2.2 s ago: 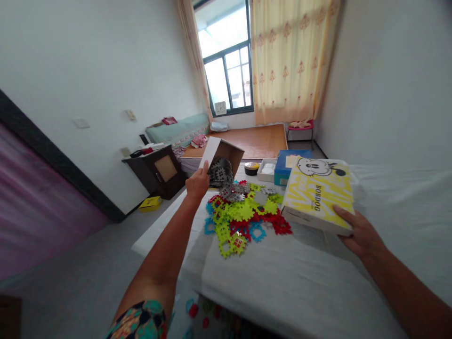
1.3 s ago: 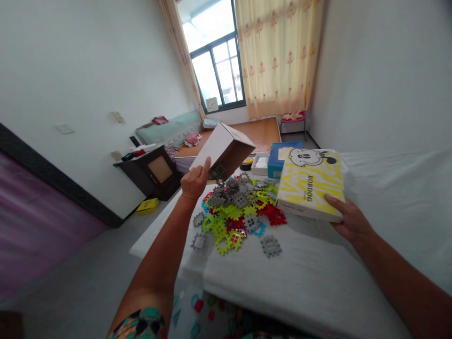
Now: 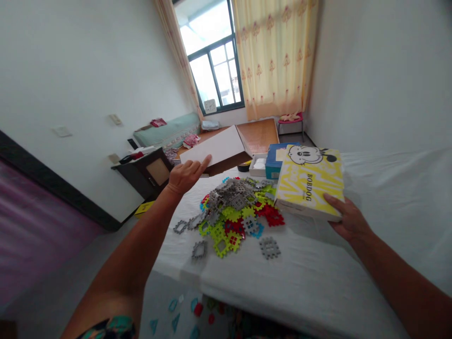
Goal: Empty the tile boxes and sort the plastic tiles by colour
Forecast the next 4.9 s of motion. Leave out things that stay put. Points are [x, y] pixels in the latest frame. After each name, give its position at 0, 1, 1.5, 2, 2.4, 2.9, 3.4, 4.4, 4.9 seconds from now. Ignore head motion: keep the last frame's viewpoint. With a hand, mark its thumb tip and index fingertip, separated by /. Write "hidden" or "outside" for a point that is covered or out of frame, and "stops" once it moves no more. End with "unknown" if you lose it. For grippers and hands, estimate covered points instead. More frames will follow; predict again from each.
white cardboard box base: [218, 153] [359, 257] [375, 281] [396, 304] [404, 229] [436, 190] [367, 170] [362, 172] [362, 172]
yellow Bobdog box lid: [311, 181] [387, 204] [392, 236] [412, 254] [396, 189] [417, 157] [363, 148] [350, 154] [350, 154]
left hand: [200, 167]/[209, 159] [314, 217]/[316, 204] [319, 222]/[320, 217] [370, 278]/[344, 236] [370, 235]/[369, 214] [288, 242]/[296, 242] [285, 261]/[297, 257] [185, 226]/[176, 221] [209, 216]/[204, 210]
right hand: [321, 197]/[321, 188] [443, 227]/[423, 204] outside/[429, 232] outside outside outside [387, 150]/[388, 149] [279, 211]/[271, 191] [258, 240]/[250, 234]

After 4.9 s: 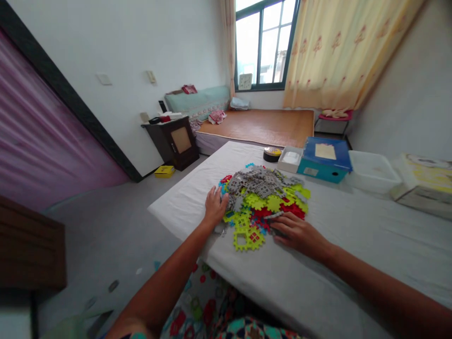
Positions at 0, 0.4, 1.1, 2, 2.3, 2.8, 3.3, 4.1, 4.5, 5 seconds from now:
pile of colourful plastic tiles: [260, 201] [258, 205] [263, 193] [274, 199] [283, 208] [287, 210] [285, 214] [301, 211] [298, 216] [299, 216]
left hand: [227, 196]/[222, 189] [229, 181]/[230, 175] [237, 204]/[234, 183] [274, 180]/[271, 168] [303, 195]/[304, 182] [253, 224]/[256, 194] [257, 242]/[252, 204] [296, 221]/[306, 205] [254, 152]/[252, 154] [270, 164]/[269, 164]
right hand: [276, 237]/[269, 228] [273, 197]/[270, 185] [280, 191]/[276, 181] unknown

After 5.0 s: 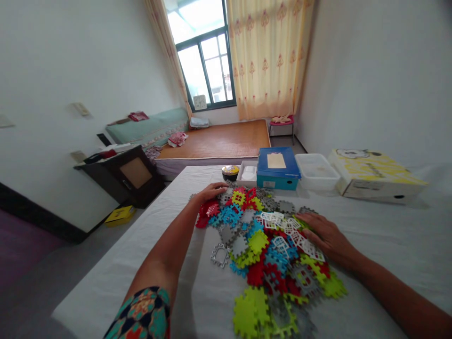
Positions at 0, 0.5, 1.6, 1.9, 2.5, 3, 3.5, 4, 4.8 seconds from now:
pile of colourful plastic tiles: [270, 245] [274, 262] [271, 258] [271, 259] [267, 248] [266, 236] [258, 233] stops
left hand: [228, 189]/[229, 187] [266, 210]/[269, 204] [206, 196]/[209, 199] [220, 203]/[227, 202] outside/[275, 296] [249, 223]/[260, 210] [324, 316]/[339, 314] [317, 315]/[328, 317] [319, 318]/[326, 317]
right hand: [304, 232]/[295, 219] [310, 227]/[303, 215] [312, 225]/[307, 215] [314, 220]/[307, 212] [308, 336]/[285, 283] [292, 217]/[289, 201] unknown

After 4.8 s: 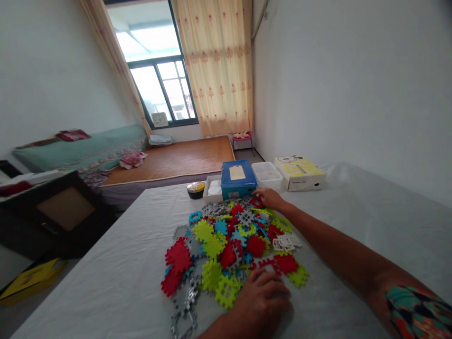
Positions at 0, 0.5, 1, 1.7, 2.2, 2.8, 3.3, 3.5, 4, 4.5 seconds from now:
left hand: [286, 313]/[290, 309] [285, 316]/[289, 310] [285, 315]/[290, 310] [286, 321]/[290, 313] [285, 321]/[288, 313] [274, 289]/[271, 287] [288, 288]/[293, 280] [286, 287]/[293, 282] [287, 290]/[293, 284] [287, 292]/[292, 285]
right hand: [262, 197]/[254, 196] [275, 196]/[266, 195] [292, 195]/[285, 193] [228, 203]/[218, 200] [225, 205]/[215, 200] [275, 230]/[272, 220] [308, 211]/[298, 204] [323, 210]/[317, 201] [285, 244]/[276, 233] [272, 252]/[262, 241]

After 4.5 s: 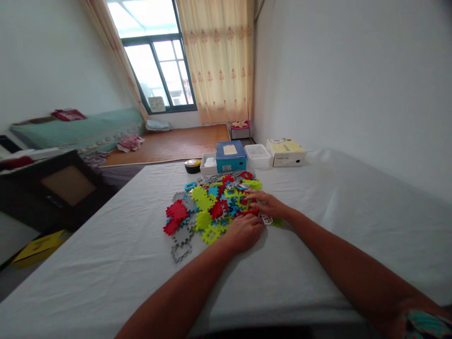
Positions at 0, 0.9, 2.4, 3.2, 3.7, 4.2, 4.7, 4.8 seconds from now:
lime green frame tile: hidden [247, 206] [307, 179] [316, 177] stops
lime green plastic tile: hidden hidden hidden [255, 187] [273, 183] [279, 185] [320, 176] [318, 176]
right hand: [251, 206]/[244, 199] [257, 200]/[253, 188] [313, 183]/[308, 181] [258, 193]/[254, 187] [277, 183]/[275, 183] [273, 191]/[274, 182] [319, 178]/[319, 175] [321, 179]/[316, 174]

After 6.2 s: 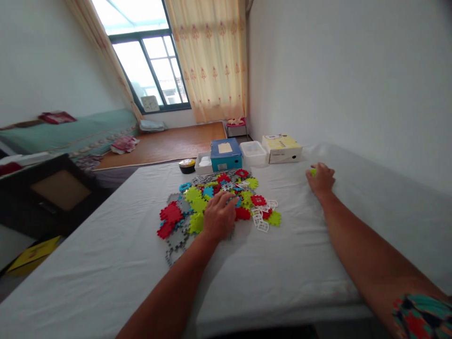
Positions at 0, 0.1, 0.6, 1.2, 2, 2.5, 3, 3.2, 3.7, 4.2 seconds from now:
red window tile: [258, 201] [258, 201] [258, 196] [274, 188] [338, 170] [344, 182] stops
left hand: [232, 207]/[239, 201] [208, 193]/[212, 183] [171, 196]/[176, 198] [168, 196]/[171, 194] [173, 200]/[173, 196] [175, 201]/[176, 198] stops
right hand: [307, 171]/[311, 167] [294, 171]/[294, 167] [255, 201]/[251, 195] [275, 180]/[275, 180] [326, 173]/[336, 168] [324, 178]/[320, 173] unknown

